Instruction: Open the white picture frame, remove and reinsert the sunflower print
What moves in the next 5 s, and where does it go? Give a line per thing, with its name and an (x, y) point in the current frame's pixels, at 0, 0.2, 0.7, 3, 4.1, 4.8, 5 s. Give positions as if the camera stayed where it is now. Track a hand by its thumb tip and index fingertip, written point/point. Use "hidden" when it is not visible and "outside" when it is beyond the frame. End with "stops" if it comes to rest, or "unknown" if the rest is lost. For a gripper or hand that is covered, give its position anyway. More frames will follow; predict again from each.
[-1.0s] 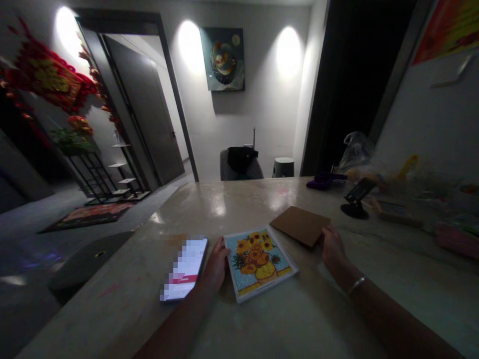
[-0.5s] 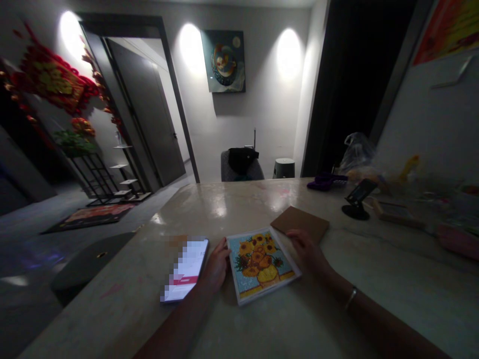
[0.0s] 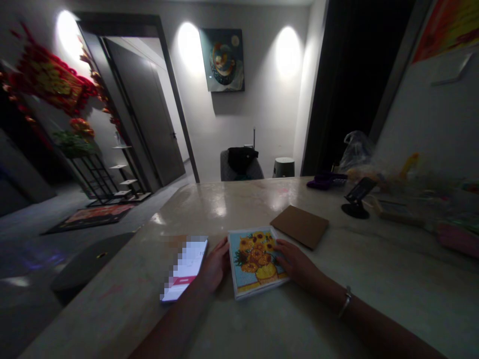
sunflower print: (257, 259) (258, 255) (258, 255) (260, 248) (259, 242) (262, 256) (262, 257)
left hand: (234, 245)/(235, 236) (238, 250)/(241, 242) (238, 253)/(242, 246) unknown
right hand: (278, 258)/(273, 248) (279, 257)/(274, 247) (279, 256)/(274, 247) (267, 267)/(260, 260) (287, 239)/(284, 232) (283, 247)/(280, 245) (282, 250)/(279, 246)

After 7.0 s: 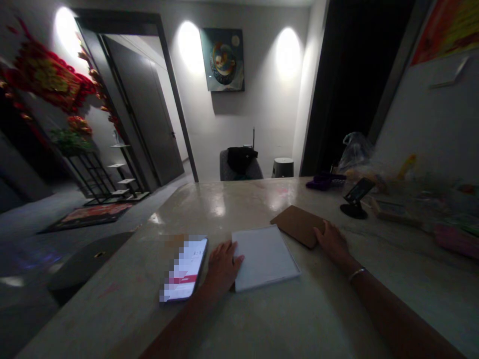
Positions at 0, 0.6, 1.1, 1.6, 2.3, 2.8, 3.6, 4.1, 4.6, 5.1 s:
brown backing board with stand: (299, 225) (286, 216) (282, 215) (287, 213) (272, 222) (265, 238) (268, 242) (265, 252) stops
left hand: (240, 256)/(236, 244) (241, 256)/(238, 244) (235, 253)/(234, 242) (236, 253)/(235, 242) (238, 253)/(237, 242) (237, 253)/(236, 241) (235, 252)/(236, 241) (238, 250)/(236, 240) (240, 253)/(235, 242) (246, 266)/(238, 239)
right hand: (315, 228)/(322, 220) (299, 229)/(301, 220) (300, 212)/(309, 207) (306, 208)/(308, 205) (277, 240)/(267, 228) (273, 245)/(266, 241) (290, 236)/(285, 231) (288, 247)/(285, 238) (288, 252)/(282, 243) (288, 259)/(283, 244)

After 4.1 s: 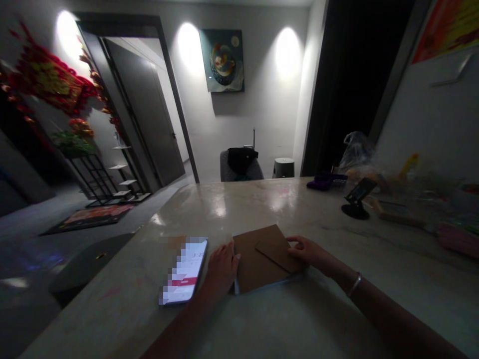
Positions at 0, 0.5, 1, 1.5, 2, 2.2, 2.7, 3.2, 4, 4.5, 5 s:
left hand: (237, 254)/(235, 244) (239, 258)/(234, 246) (245, 271)/(237, 243) (247, 282)/(238, 248) (245, 264)/(238, 242) (245, 264)/(241, 246) (245, 281)/(239, 246) (246, 290)/(241, 248) (241, 267)/(238, 249) (228, 248)/(223, 228) unknown
right hand: (288, 252)/(285, 242) (288, 257)/(283, 247) (288, 263)/(283, 248) (292, 266)/(283, 244) (289, 261)/(279, 244) (292, 262)/(278, 245) (294, 280)/(281, 243) (293, 285)/(279, 245) (289, 254)/(280, 244) (296, 243)/(295, 223) (292, 250)/(281, 233)

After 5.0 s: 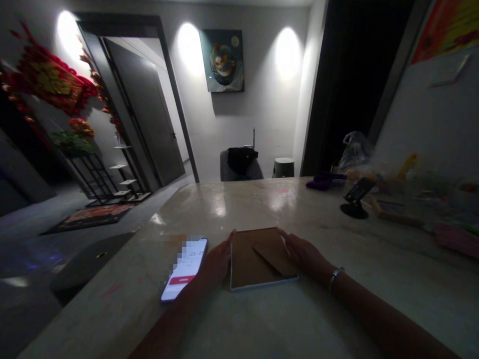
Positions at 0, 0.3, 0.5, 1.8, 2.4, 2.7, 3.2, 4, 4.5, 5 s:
white picture frame: (260, 258) (258, 255) (259, 256) (268, 247) (262, 251) (264, 258) (265, 263) (264, 256) stops
sunflower print: hidden hidden hidden (267, 245) (261, 249) (263, 256) (264, 262) (264, 254) stops
right hand: (289, 247)/(279, 231) (274, 267)/(268, 247) (275, 270)/(262, 249) (272, 268)/(265, 272) (285, 257)/(284, 266) (291, 247)/(294, 258) (287, 248)/(290, 253) (290, 230)/(290, 248) (290, 233)/(287, 254) (279, 243)/(282, 260)

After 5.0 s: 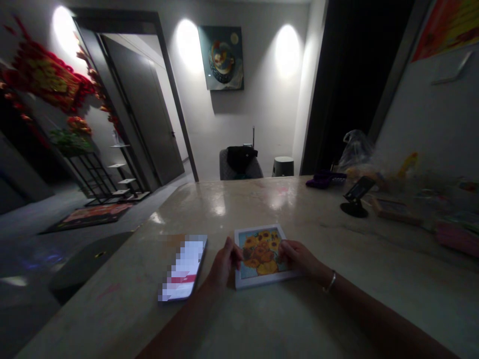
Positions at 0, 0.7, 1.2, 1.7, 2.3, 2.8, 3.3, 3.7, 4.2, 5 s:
white picture frame: (264, 255) (261, 235) (273, 236) (263, 245) (261, 246) (265, 244) (262, 248) (257, 264) stops
sunflower print: (263, 253) (261, 234) hidden hidden hidden hidden hidden hidden hidden hidden
brown backing board with stand: hidden hidden (272, 232) (263, 244) (262, 245) (264, 243) (262, 246) (256, 262) stops
left hand: (231, 238)/(240, 258) (224, 237)/(231, 239) (239, 243)/(248, 244) (239, 249)/(246, 245) (245, 252)/(250, 242) (245, 249)/(248, 242) (239, 244)/(248, 242) (229, 238)/(230, 233) (230, 237)/(233, 234) (232, 243)/(235, 237)
right hand: (280, 242)/(283, 260) (271, 261)/(270, 258) (278, 246)/(274, 243) (278, 271)/(272, 289) (276, 258)/(269, 242) (279, 253)/(272, 240) (280, 256)/(271, 243) (277, 271)/(267, 256) (276, 267)/(269, 255) (277, 264)/(270, 254)

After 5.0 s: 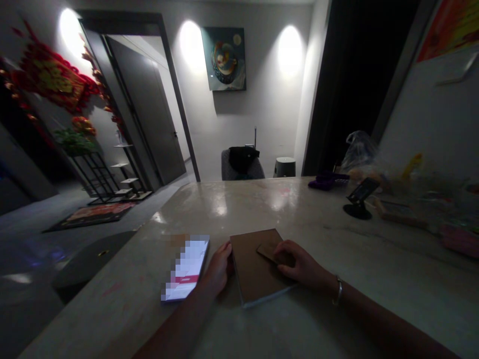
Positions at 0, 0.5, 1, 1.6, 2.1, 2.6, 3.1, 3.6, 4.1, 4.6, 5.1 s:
white picture frame: (262, 266) (263, 267) (261, 263) (259, 259) (256, 259) (258, 261) (260, 260) (269, 261) (275, 263) stops
sunflower print: hidden hidden hidden (258, 257) (256, 258) (258, 260) (260, 259) (267, 260) (273, 260) (273, 256) (273, 247)
brown backing board with stand: (262, 264) (263, 261) (263, 254) (289, 220) (301, 221) (309, 237) (319, 237) stops
right hand: (281, 267)/(275, 257) (281, 265)/(277, 254) (281, 259)/(277, 249) (304, 229)/(298, 225) (310, 230)/(308, 224) (320, 244)/(310, 239) (286, 254)/(280, 252) (274, 274)/(269, 257) (266, 301)/(260, 258) (265, 288)/(260, 262) (272, 264)/(265, 264)

